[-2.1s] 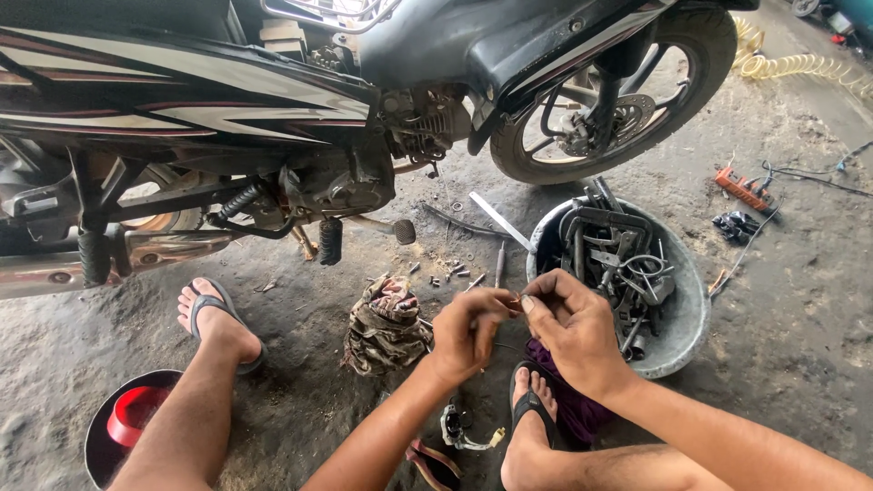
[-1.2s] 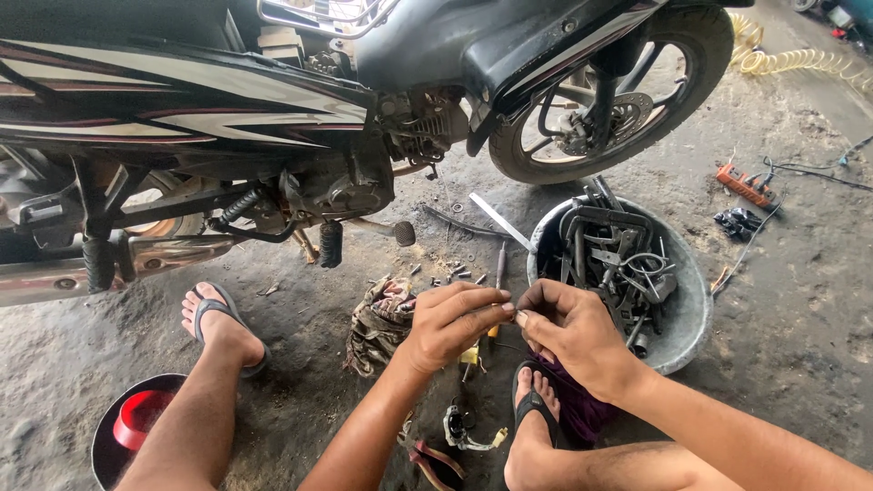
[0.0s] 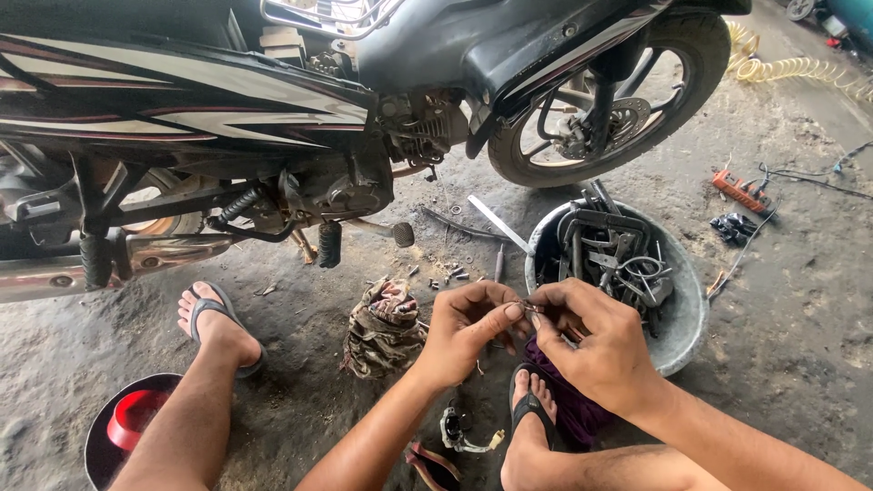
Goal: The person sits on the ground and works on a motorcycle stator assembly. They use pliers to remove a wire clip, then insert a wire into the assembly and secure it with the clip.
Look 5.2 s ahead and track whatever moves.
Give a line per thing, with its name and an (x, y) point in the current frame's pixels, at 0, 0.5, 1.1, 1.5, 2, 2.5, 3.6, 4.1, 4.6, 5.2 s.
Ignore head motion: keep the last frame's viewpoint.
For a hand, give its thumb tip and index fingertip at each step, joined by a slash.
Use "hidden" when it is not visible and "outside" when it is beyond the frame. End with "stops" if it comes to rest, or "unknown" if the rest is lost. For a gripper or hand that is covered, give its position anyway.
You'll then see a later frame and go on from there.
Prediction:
left hand: (514, 309)/(520, 310) (519, 313)/(527, 311) (522, 323)/(525, 318) (521, 329)/(521, 316) (515, 332)/(518, 317) (514, 332)/(517, 321) (511, 332)/(518, 322) (507, 331)/(516, 319) (514, 328)/(517, 320) (522, 322)/(524, 315)
right hand: (543, 324)/(535, 303) (544, 322)/(543, 307) (544, 324)/(543, 312) (544, 329)/(541, 323) (548, 336)/(537, 323) (547, 334)/(545, 320) (543, 337)/(541, 323) (537, 337)/(533, 307) (544, 337)/(538, 321) (544, 328)/(542, 314)

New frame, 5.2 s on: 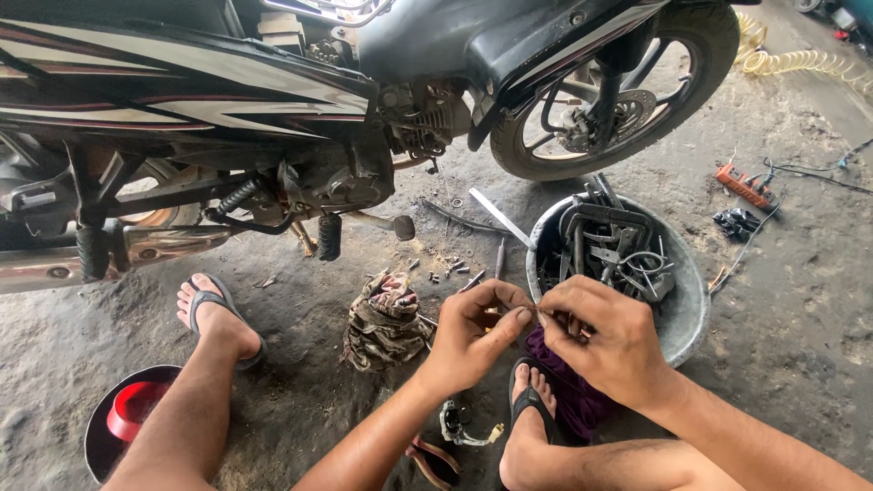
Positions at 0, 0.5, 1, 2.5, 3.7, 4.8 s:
small thin copper wire piece: (535, 308) (530, 300) (527, 303) (565, 261) (523, 313) (533, 307)
round black stator assembly with cream connector: (456, 424) (456, 424) (456, 424) (469, 398) (505, 312) (511, 301)
left hand: (524, 318)/(526, 311) (519, 305)/(521, 296) (518, 308)/(519, 305) (457, 416)/(473, 384) (498, 328)/(473, 308) (506, 328)/(504, 305)
right hand: (546, 324)/(544, 310) (544, 310)/(535, 304) (537, 315)/(531, 307) (578, 271)/(575, 264) (541, 327)/(532, 304) (540, 326)/(546, 316)

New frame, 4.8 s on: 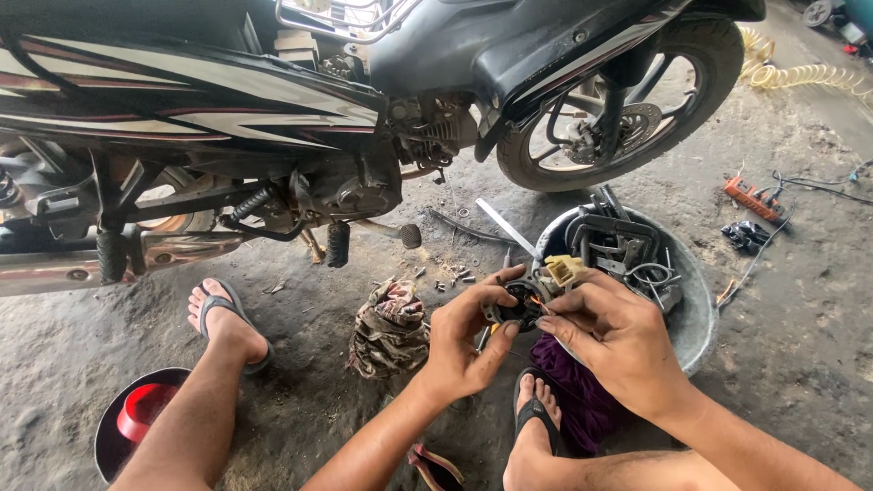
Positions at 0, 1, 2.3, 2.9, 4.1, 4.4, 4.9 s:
round black stator assembly with cream connector: (518, 304) (520, 307) (526, 319) (529, 322) (540, 327) (535, 328) (525, 318)
left hand: (514, 330)/(511, 307) (505, 310)/(513, 287) (515, 327)/(517, 309) (516, 325)/(519, 310) (526, 336)/(528, 321) (522, 336)/(525, 323) (512, 326)/(516, 311)
right hand: (547, 329)/(553, 319) (546, 331)/(543, 312) (555, 340)/(551, 318) (552, 336)/(552, 318) (562, 342)/(552, 328) (558, 339)/(550, 313) (540, 327)/(536, 290)

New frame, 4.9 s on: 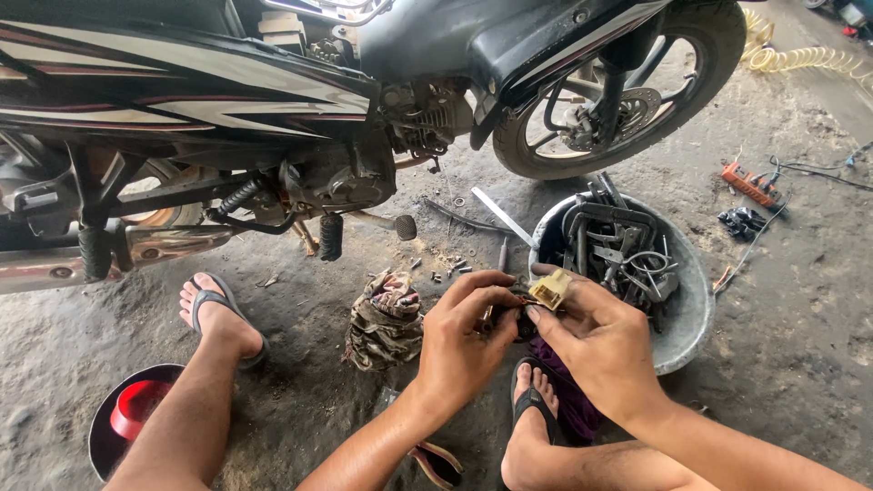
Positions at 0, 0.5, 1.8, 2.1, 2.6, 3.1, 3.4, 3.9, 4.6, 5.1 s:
round black stator assembly with cream connector: (524, 311) (525, 296) (538, 291) (545, 283) (548, 285) (557, 288) (554, 289) (547, 292) stops
left hand: (510, 319)/(514, 303) (511, 317)/(511, 297) (519, 310)/(526, 275) (533, 307)/(527, 296) (517, 296)/(519, 270) (539, 315)/(536, 296) (534, 310)/(534, 285) (522, 306)/(524, 290) (532, 302)/(525, 288) (528, 307)/(521, 296)
right hand: (539, 320)/(534, 282) (533, 308)/(548, 282) (536, 305)/(554, 274) (535, 297)/(551, 273) (544, 292)/(568, 262) (557, 303)/(588, 266) (552, 300)/(583, 267) (540, 294)/(565, 274) (547, 289)/(565, 271) (539, 297)/(562, 276)

